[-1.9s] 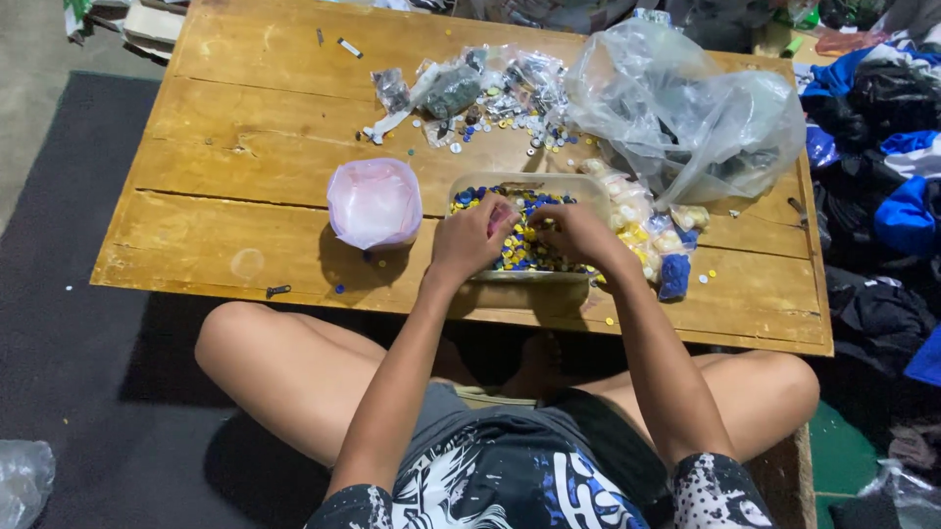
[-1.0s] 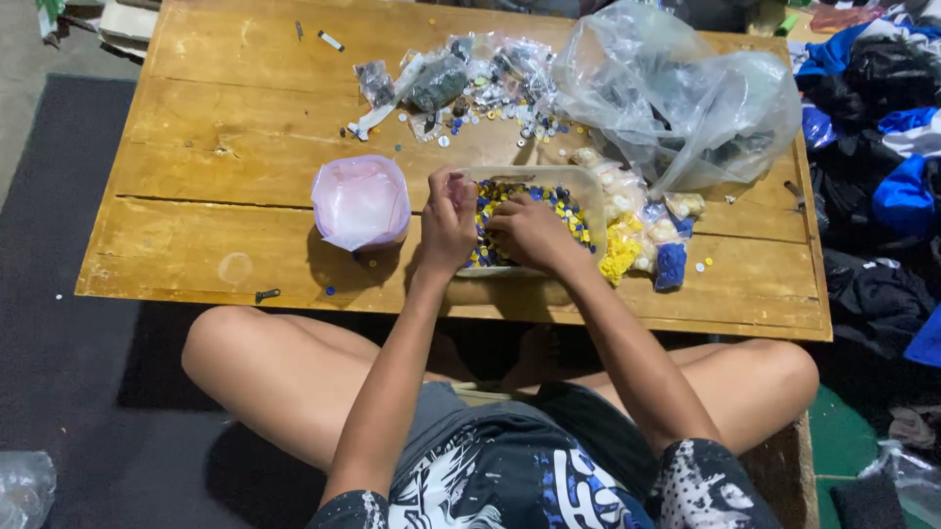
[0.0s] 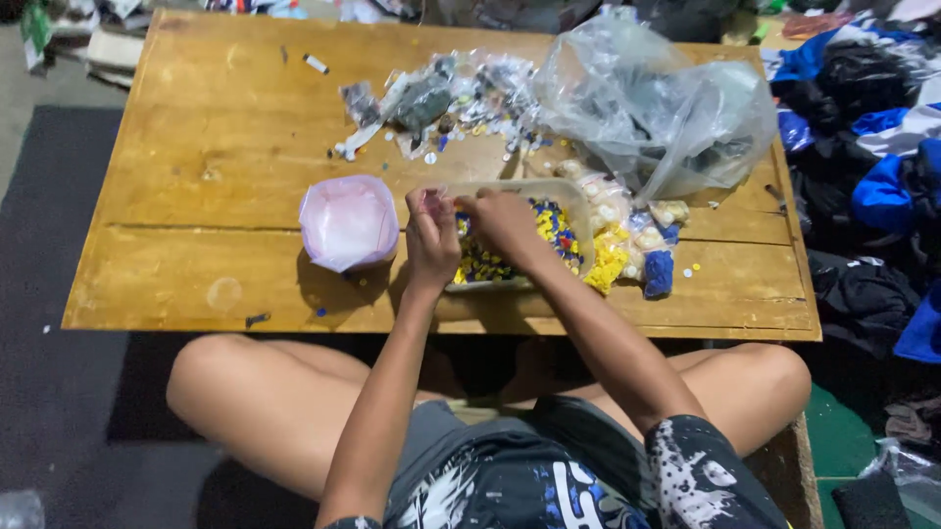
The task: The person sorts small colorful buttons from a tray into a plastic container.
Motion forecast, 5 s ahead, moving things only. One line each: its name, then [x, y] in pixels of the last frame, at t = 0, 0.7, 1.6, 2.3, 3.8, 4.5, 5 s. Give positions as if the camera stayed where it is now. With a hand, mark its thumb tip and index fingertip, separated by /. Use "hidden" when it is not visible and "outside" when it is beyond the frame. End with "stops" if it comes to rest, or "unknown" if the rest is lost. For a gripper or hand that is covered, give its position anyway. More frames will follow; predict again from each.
small clear bag of red buttons: [435, 203] [441, 209] [465, 221] [479, 222] [482, 235] [450, 213] [454, 216]
left hand: [442, 200]/[437, 192] [450, 199]/[444, 189] [484, 214]/[464, 207] [489, 227]/[478, 216] [495, 244]/[483, 221] [466, 200]/[452, 195] [470, 203]/[457, 197]
right hand: [471, 219]/[463, 211] [500, 221]/[494, 206] [498, 221]/[487, 214] [552, 198]/[539, 193] [506, 215]/[494, 207] [478, 263]/[473, 255] [506, 232]/[491, 216]

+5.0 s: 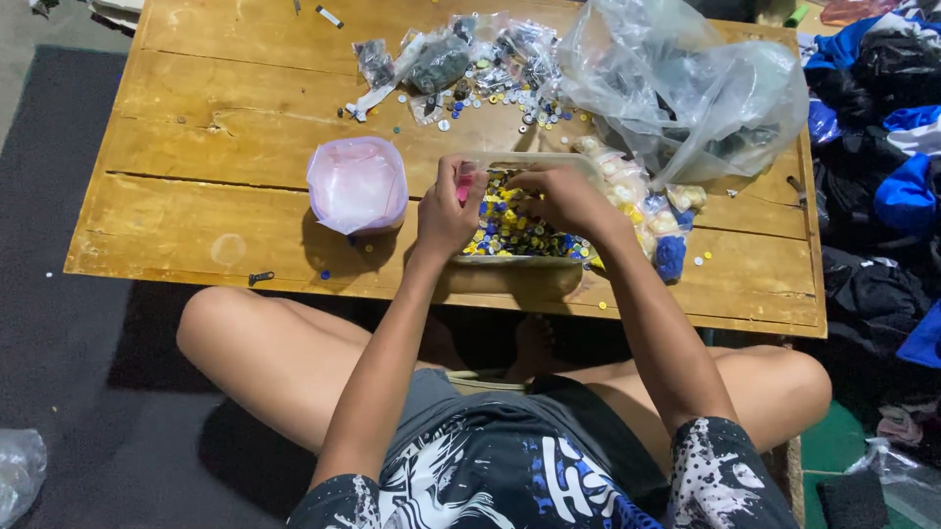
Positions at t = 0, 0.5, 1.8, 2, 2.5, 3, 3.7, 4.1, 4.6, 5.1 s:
small clear bag of red buttons: [468, 184] [465, 181] [469, 185] [470, 184] [467, 182] [465, 184] [468, 183] [468, 184] [470, 185] [492, 199]
red button: hidden hidden hidden hidden hidden hidden hidden hidden [527, 222] [525, 179]
left hand: [485, 171]/[472, 165] [483, 172]/[468, 165] [490, 174]/[473, 168] [490, 173]/[474, 167] [488, 172]/[472, 168] [483, 173]/[470, 168] [487, 172]/[473, 166] [487, 172]/[472, 166] [488, 174]/[474, 169] [512, 208]/[494, 186]
right hand: [519, 205]/[505, 187] [508, 228]/[493, 193] [545, 230]/[534, 220] [517, 207]/[517, 188] [532, 208]/[524, 204] [484, 227]/[478, 205] [551, 203]/[538, 198] [530, 234]/[527, 230] [535, 220]/[528, 215] [535, 184]/[531, 171]

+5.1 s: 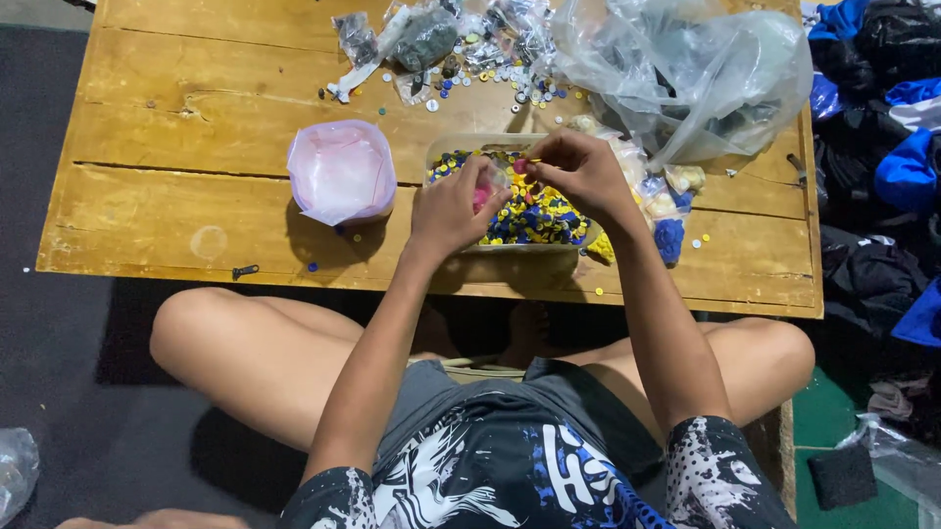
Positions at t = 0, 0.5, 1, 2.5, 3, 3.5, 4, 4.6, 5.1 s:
small clear bag of red buttons: [487, 188] [485, 182] [485, 187] [487, 191] [481, 174] [466, 170] [462, 174] [470, 182] [471, 182]
left hand: [507, 197]/[488, 174] [499, 188]/[483, 174] [503, 189]/[484, 171] [488, 205]/[494, 175] [493, 187]/[483, 171] [483, 175]/[469, 170] [483, 170]/[468, 171] [501, 176]/[477, 171] [502, 179]/[481, 174]
right hand: [531, 171]/[527, 158] [549, 201]/[534, 199] [532, 206]/[530, 200] [506, 187]/[491, 177] [531, 159]/[522, 140] [505, 219]/[489, 205] [500, 207]/[489, 206] [565, 186]/[555, 181] [514, 206]/[511, 202]

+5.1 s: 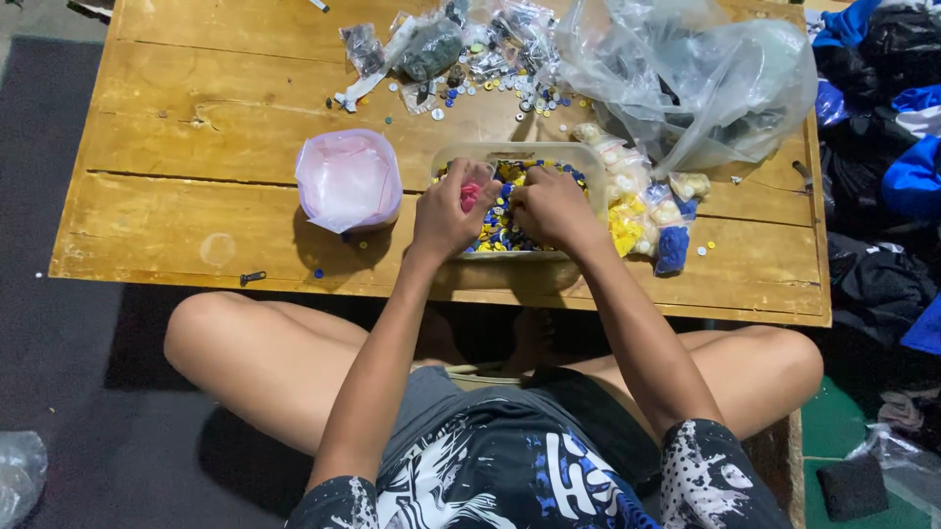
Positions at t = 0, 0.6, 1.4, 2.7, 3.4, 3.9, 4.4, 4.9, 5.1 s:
right hand: [517, 211]/[514, 207] [515, 219]/[518, 214] [540, 218]/[520, 211] [558, 186]/[535, 177] [541, 215]/[529, 201] [523, 237]/[531, 220] [537, 212]/[535, 201] [528, 219]/[532, 209] [532, 211]/[530, 200]

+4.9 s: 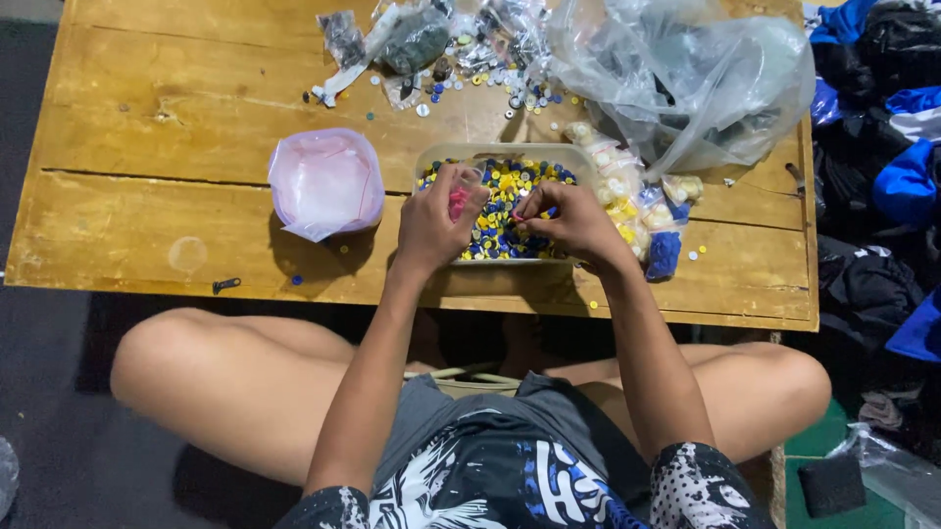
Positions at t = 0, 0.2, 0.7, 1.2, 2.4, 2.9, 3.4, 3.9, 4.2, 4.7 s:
small clear bag of red buttons: [462, 195] [461, 194] [475, 211] [456, 199] [430, 154] [442, 159] [433, 167] [431, 161] [458, 179] [443, 171]
left hand: [491, 189]/[474, 178] [488, 192]/[472, 179] [503, 216]/[488, 195] [483, 195]/[474, 191] [446, 142]/[454, 146] [451, 139]/[455, 151] [429, 137]/[438, 147] [448, 145]/[453, 161] [490, 171]/[473, 168] [460, 160]/[457, 164]
right hand: [516, 227]/[520, 216] [521, 219]/[519, 208] [505, 184]/[503, 175] [466, 208]/[454, 181] [500, 198]/[496, 190] [441, 245]/[444, 211] [465, 233]/[466, 207] [467, 212]/[468, 212] [506, 174]/[503, 165] [483, 171]/[478, 164]

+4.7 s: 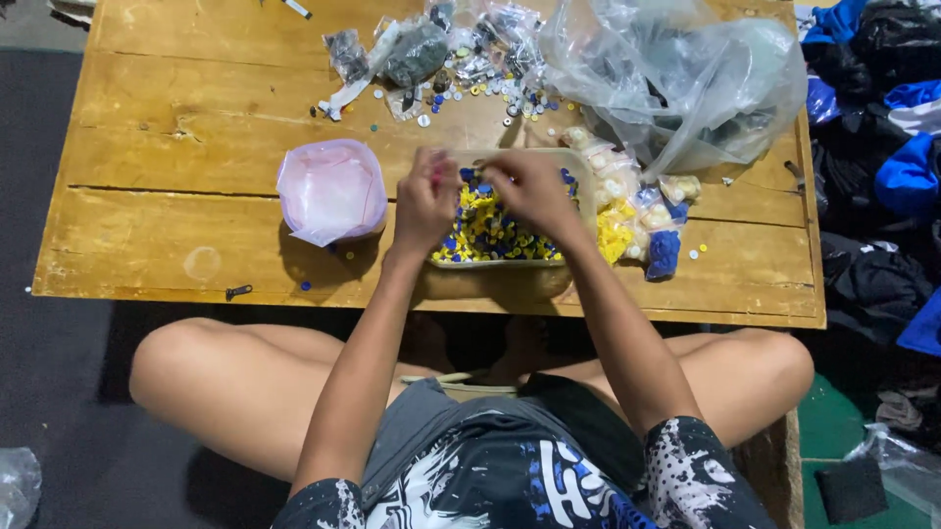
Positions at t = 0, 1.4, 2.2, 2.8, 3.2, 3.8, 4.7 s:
small clear bag of red buttons: [443, 173] [475, 185] [462, 187] [459, 185] [452, 183] stops
left hand: [458, 163]/[456, 167] [497, 193]/[468, 190] [486, 180]/[464, 179] [483, 180]/[463, 178] [479, 172]/[462, 173] stops
right hand: [481, 174]/[477, 167] [507, 161]/[498, 153] [482, 225]/[464, 211] [493, 228]/[476, 193] [529, 206]/[516, 185] [479, 242]/[486, 179] [510, 252]/[512, 193]

